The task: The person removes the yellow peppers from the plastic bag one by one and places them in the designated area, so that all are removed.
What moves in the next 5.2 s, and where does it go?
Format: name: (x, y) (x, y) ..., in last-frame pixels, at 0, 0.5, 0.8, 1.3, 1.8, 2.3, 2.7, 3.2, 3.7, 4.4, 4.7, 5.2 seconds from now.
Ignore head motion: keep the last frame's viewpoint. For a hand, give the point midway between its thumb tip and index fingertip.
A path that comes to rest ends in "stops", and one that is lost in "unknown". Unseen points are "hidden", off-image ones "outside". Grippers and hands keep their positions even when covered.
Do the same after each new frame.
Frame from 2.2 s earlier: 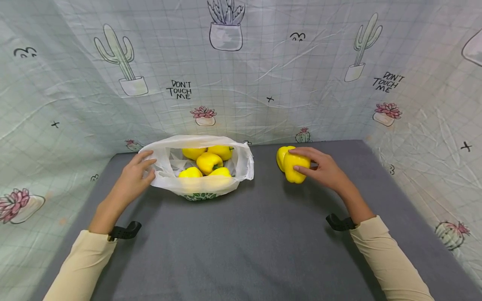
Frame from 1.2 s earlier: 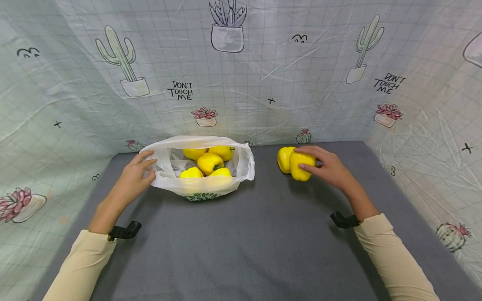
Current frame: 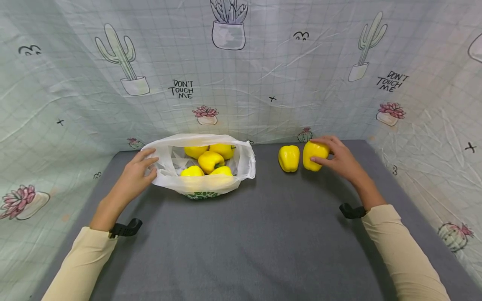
right hand: (311, 150) (318, 150) (316, 149) (310, 147) (309, 148) (308, 148) (312, 149) (312, 151) (311, 149) (315, 144) (309, 142) (289, 144)

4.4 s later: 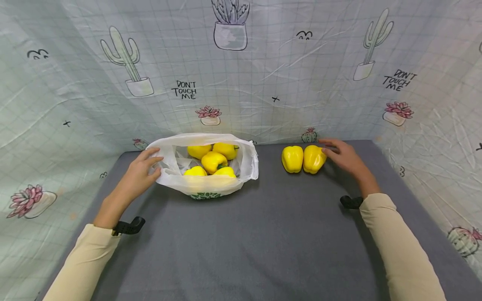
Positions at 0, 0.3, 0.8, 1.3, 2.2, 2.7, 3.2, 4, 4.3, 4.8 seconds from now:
yellow bell pepper: (224, 175) (224, 175) (224, 175) (224, 175) (224, 175) (224, 175) (223, 178) (221, 165) (223, 160) (231, 160)
right hand: (319, 145) (313, 142) (292, 145) (269, 152) (228, 170) (222, 175) (221, 179) (217, 167) (217, 163) (225, 160)

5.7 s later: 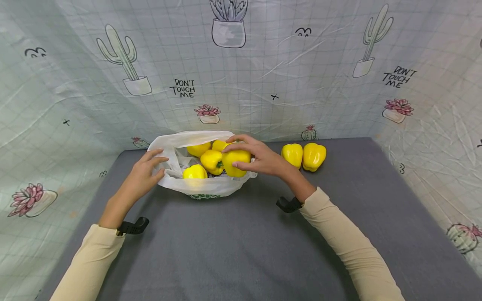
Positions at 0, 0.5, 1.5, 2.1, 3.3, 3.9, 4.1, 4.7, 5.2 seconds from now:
yellow bell pepper: (236, 161) (243, 154) (247, 155) (252, 151) (260, 156) (269, 156) (275, 155) (281, 156) (288, 153)
right hand: (227, 158) (239, 151) (242, 154) (247, 151) (252, 157) (261, 157) (266, 156) (275, 152) (281, 153)

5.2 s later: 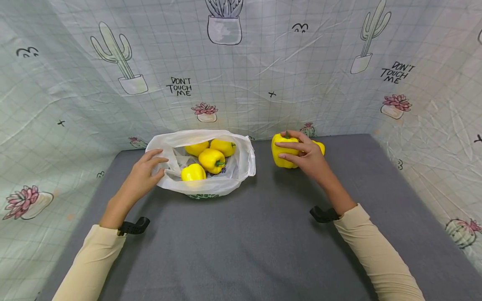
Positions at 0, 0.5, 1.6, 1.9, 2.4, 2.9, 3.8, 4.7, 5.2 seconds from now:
yellow bell pepper: (285, 150) (291, 150) (307, 151) (311, 152) (321, 154) (325, 152) (336, 152) (339, 154) (335, 152)
right hand: (279, 150) (286, 148) (303, 149) (308, 150) (316, 150) (321, 148) (332, 147) stops

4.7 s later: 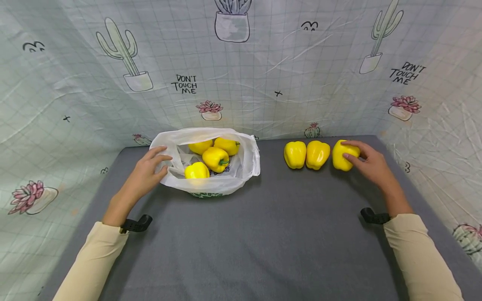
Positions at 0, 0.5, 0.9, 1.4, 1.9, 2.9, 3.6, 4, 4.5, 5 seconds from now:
yellow bell pepper: (318, 155) (318, 155) (314, 153) (312, 151) (303, 150) (302, 151) (301, 150) (299, 149) stops
yellow bell pepper: (345, 156) (341, 154) (338, 154) (336, 151) (327, 147) (324, 150) (323, 151) (321, 154) stops
yellow bell pepper: (295, 155) (295, 155) (292, 154) (291, 154) (284, 155) (283, 155) (282, 154) (280, 153) (277, 154) (277, 156)
right hand: (343, 148) (339, 146) (335, 147) (333, 144) (322, 141) (321, 142) (320, 144) (321, 146) (316, 147) (319, 138)

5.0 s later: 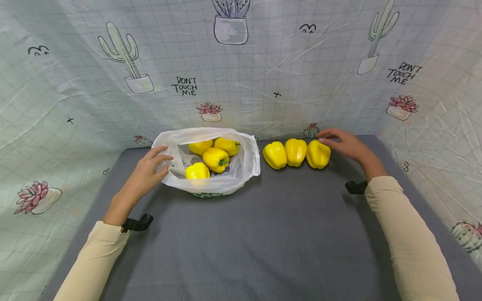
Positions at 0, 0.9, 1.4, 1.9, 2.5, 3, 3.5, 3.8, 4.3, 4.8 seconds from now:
right hand: (318, 138) (290, 144) (267, 151) (253, 159) (230, 157) (203, 156) (191, 167) (192, 175) (190, 179) (185, 169)

